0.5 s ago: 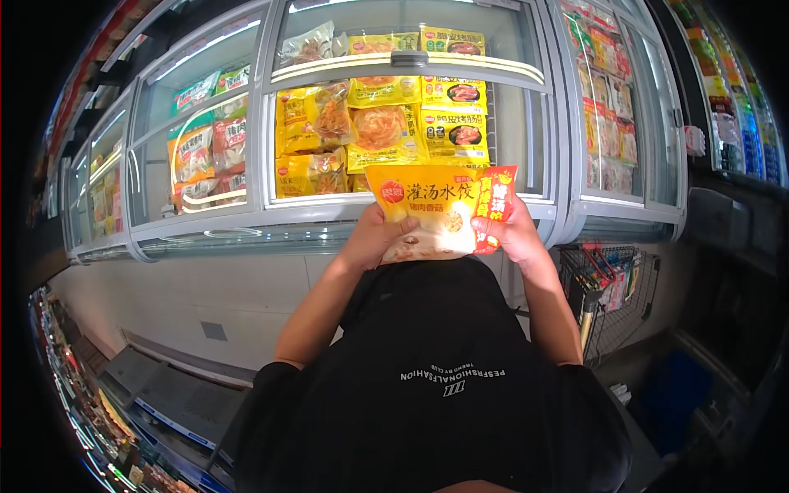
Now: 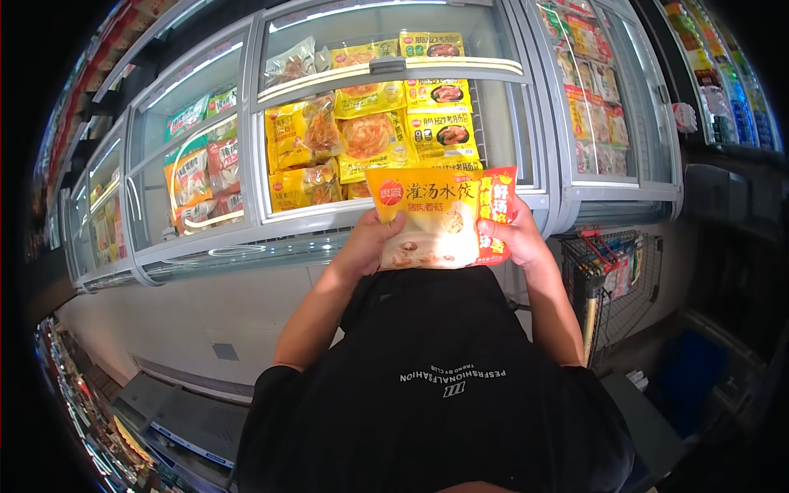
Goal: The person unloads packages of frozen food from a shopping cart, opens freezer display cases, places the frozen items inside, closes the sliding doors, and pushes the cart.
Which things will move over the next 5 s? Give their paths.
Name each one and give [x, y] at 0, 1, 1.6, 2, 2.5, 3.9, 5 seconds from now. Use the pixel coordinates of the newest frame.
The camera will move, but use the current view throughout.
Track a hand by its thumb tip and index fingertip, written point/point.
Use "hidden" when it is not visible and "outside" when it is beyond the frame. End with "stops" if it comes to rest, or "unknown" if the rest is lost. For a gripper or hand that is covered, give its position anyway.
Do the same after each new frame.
yellow and red dumpling bag: [440, 216] [551, 294] [611, 346] [654, 366] [658, 367] [597, 296] hidden
left hand: [403, 214]/[415, 206] [495, 299]/[510, 269] [550, 330]/[564, 308] [615, 346]/[623, 327] [629, 345]/[631, 338] [609, 296]/[610, 286] [389, 115]/[377, 79]
right hand: [478, 223]/[479, 192] [547, 295]/[557, 272] [569, 347]/[586, 328] [619, 359]/[629, 351] [629, 365]/[634, 359] [582, 307]/[588, 303] [430, 120]/[428, 95]

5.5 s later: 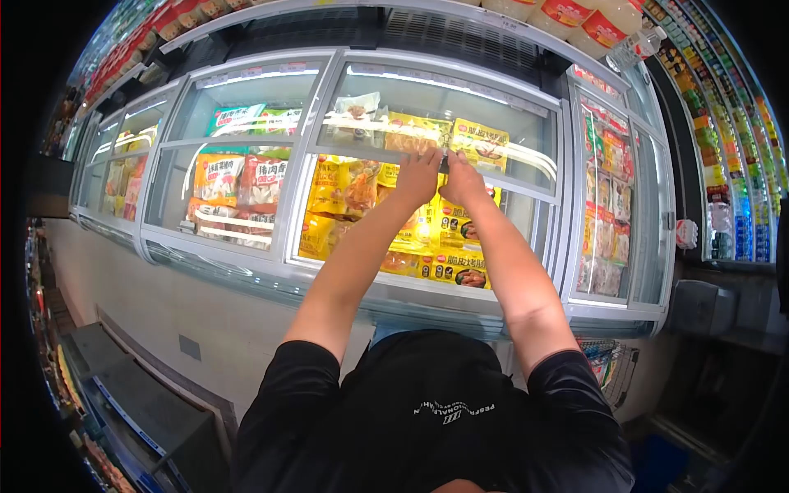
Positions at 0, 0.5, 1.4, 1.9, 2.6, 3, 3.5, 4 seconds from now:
sliding glass freezer door: [440, 129] [433, 180] [427, 231] [434, 230] [458, 242] stops
wire shopping cart: [609, 370] [609, 370] [609, 370] [609, 370] [585, 409] [585, 414] [580, 411] [574, 404]
left hand: [430, 176]/[438, 148] [425, 229]/[427, 216] [416, 290]/[417, 278] [417, 312]/[418, 301] [540, 426]/[568, 426] [553, 415]/[557, 411] [538, 427]/[544, 413] [523, 424]/[528, 409]
right hand: [444, 190]/[452, 150] [443, 254]/[443, 211] [435, 317]/[432, 276] [446, 367]/[440, 337] [530, 470]/[545, 470] [527, 477]/[530, 479] [523, 473]/[524, 474] [514, 460]/[516, 462]

